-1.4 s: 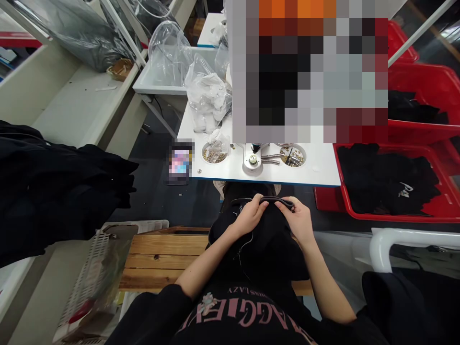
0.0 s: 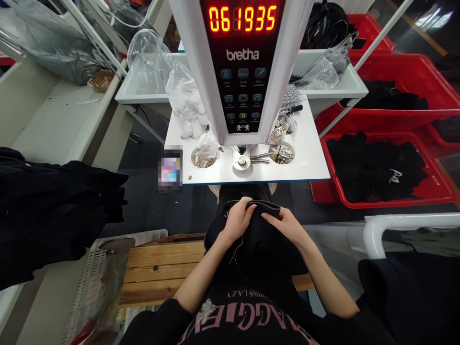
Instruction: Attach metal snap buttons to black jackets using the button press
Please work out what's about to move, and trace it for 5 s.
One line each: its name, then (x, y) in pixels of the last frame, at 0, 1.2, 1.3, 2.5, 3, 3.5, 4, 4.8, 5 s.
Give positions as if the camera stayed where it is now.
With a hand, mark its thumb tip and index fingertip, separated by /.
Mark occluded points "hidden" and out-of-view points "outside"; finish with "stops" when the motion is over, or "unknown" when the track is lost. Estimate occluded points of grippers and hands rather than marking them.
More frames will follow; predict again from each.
black jacket: (253, 238) (252, 237) (253, 236) (251, 229) (249, 229) (248, 229) (248, 228) (251, 233) (252, 234)
small white chalk piece: (303, 164) (303, 164) (303, 164) (253, 195) (250, 196) (249, 198) (247, 202) (296, 170) (302, 165)
left hand: (253, 204)/(254, 204) (250, 203)/(251, 205) (250, 203)/(250, 205) (233, 196)/(238, 202) (234, 196)/(238, 202) (234, 196)/(238, 201) (234, 196)/(237, 202) (234, 197)/(240, 195) (238, 201)/(241, 195)
right hand: (264, 214)/(259, 208) (270, 208)/(267, 217) (271, 206)/(269, 219) (261, 199)/(257, 197) (259, 202)/(253, 200) (258, 202)/(253, 200) (257, 204)/(252, 203) (299, 170)/(299, 167) (305, 166)/(307, 161)

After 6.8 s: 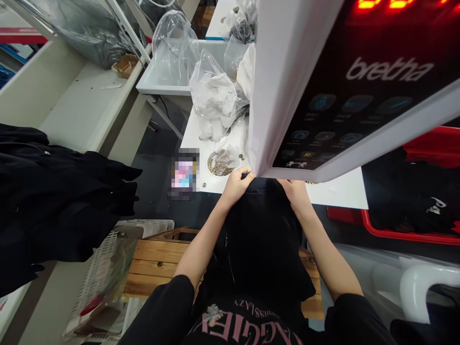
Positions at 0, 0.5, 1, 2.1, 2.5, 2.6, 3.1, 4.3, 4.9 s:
black jacket: (263, 232) (262, 232) (265, 234) (265, 235) (266, 238) (267, 238) (264, 244) (264, 247) (265, 277)
left hand: (255, 173)/(254, 175) (256, 174)/(257, 174) (257, 171)/(258, 174) (267, 181)/(265, 173) (267, 181)/(266, 173) (267, 180)/(266, 173) (265, 184)/(266, 174) (260, 184)/(258, 177) (248, 239)/(253, 244)
right hand: (276, 176)/(277, 179) (275, 175)/(275, 162) (274, 174)/(272, 169) (275, 175)/(267, 174) (274, 177)/(265, 173) (274, 177)/(265, 173) (276, 179)/(266, 173) (278, 182)/(277, 178) (301, 243)/(293, 250)

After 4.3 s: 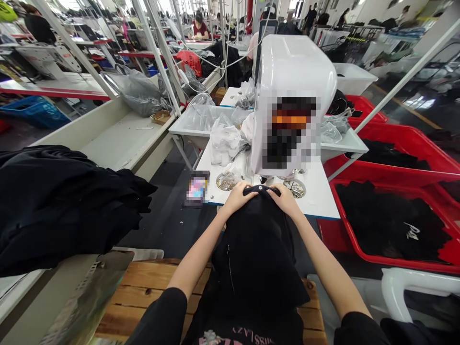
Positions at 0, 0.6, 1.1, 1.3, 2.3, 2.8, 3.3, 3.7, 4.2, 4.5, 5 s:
black jacket: (260, 244) (261, 259) (262, 246) (256, 254) (265, 266) (270, 272) (268, 278) (279, 272) (265, 276) (263, 274) (259, 288)
left hand: (256, 193)/(254, 188) (248, 229)/(251, 234) (246, 241)/(259, 229) (231, 258)/(242, 254) unknown
right hand: (269, 191)/(268, 189) (288, 234)/(281, 238) (265, 259)/(260, 262) (272, 243)/(265, 234) unknown

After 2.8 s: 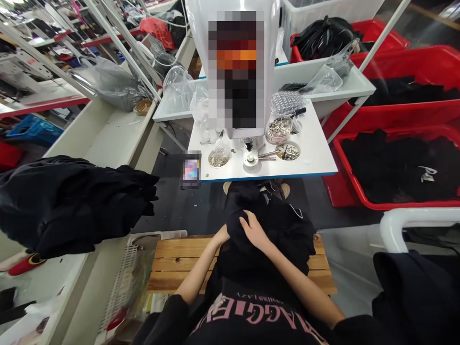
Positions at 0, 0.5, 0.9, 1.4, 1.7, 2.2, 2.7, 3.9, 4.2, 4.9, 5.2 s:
black jacket: (267, 228) (268, 234) (275, 227) (262, 232) (262, 231) (259, 242) (264, 226) (260, 218) (252, 224) (261, 227) (256, 223)
right hand: (241, 216)/(240, 210) (278, 212)/(280, 199) (330, 200)/(329, 197) (280, 240)/(278, 234) (283, 218)/(279, 219) (284, 244)/(283, 246) (286, 211)/(285, 208) (282, 209)/(278, 203) (279, 232)/(261, 235) unknown

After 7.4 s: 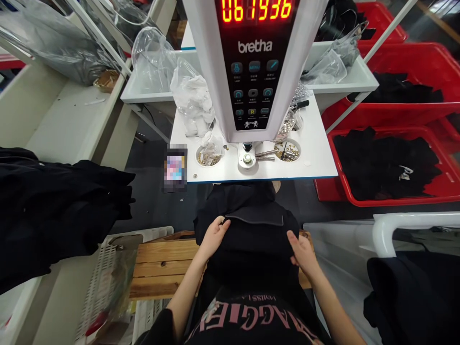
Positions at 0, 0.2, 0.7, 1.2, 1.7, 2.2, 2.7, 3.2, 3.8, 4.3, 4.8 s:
left hand: (230, 221)/(227, 227) (232, 218)/(230, 219) (248, 224)/(257, 214) (263, 229)/(262, 230) (267, 279)/(267, 269) (262, 223)/(265, 224) (261, 213)/(263, 210) (264, 212)/(270, 208) (259, 208)/(265, 205) (257, 205)/(263, 203) (250, 201)/(255, 201)
right hand: (283, 234)/(286, 250) (282, 229)/(280, 234) (280, 233)/(282, 225) (279, 229)/(270, 228) (279, 284)/(286, 293) (294, 234)/(284, 237) (280, 224)/(285, 218) (278, 216)/(285, 217) (283, 208)/(277, 215) (274, 216)/(269, 214) (307, 184)/(304, 174)

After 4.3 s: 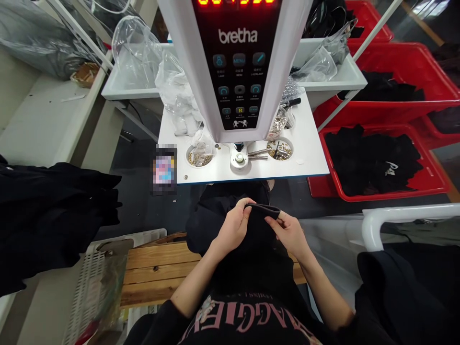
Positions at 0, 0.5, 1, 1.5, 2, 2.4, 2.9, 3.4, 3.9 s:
small white chalk piece: (300, 160) (300, 160) (297, 166) (260, 196) (260, 197) (261, 197) (306, 161) hidden hidden
left hand: (250, 206)/(256, 204) (243, 202)/(248, 202) (236, 198)/(238, 195) (239, 199)/(241, 196) (239, 199)/(241, 196) (239, 199)/(242, 196) (247, 208)/(251, 208) (243, 214)/(247, 214) (242, 214)/(247, 215)
right hand: (267, 217)/(262, 214) (299, 183)/(296, 173) (296, 169)/(298, 166) (268, 200)/(263, 198) (268, 202)/(262, 200) (268, 203)/(262, 200) (308, 160)/(308, 157) (270, 163)/(266, 154) (269, 161)/(264, 157)

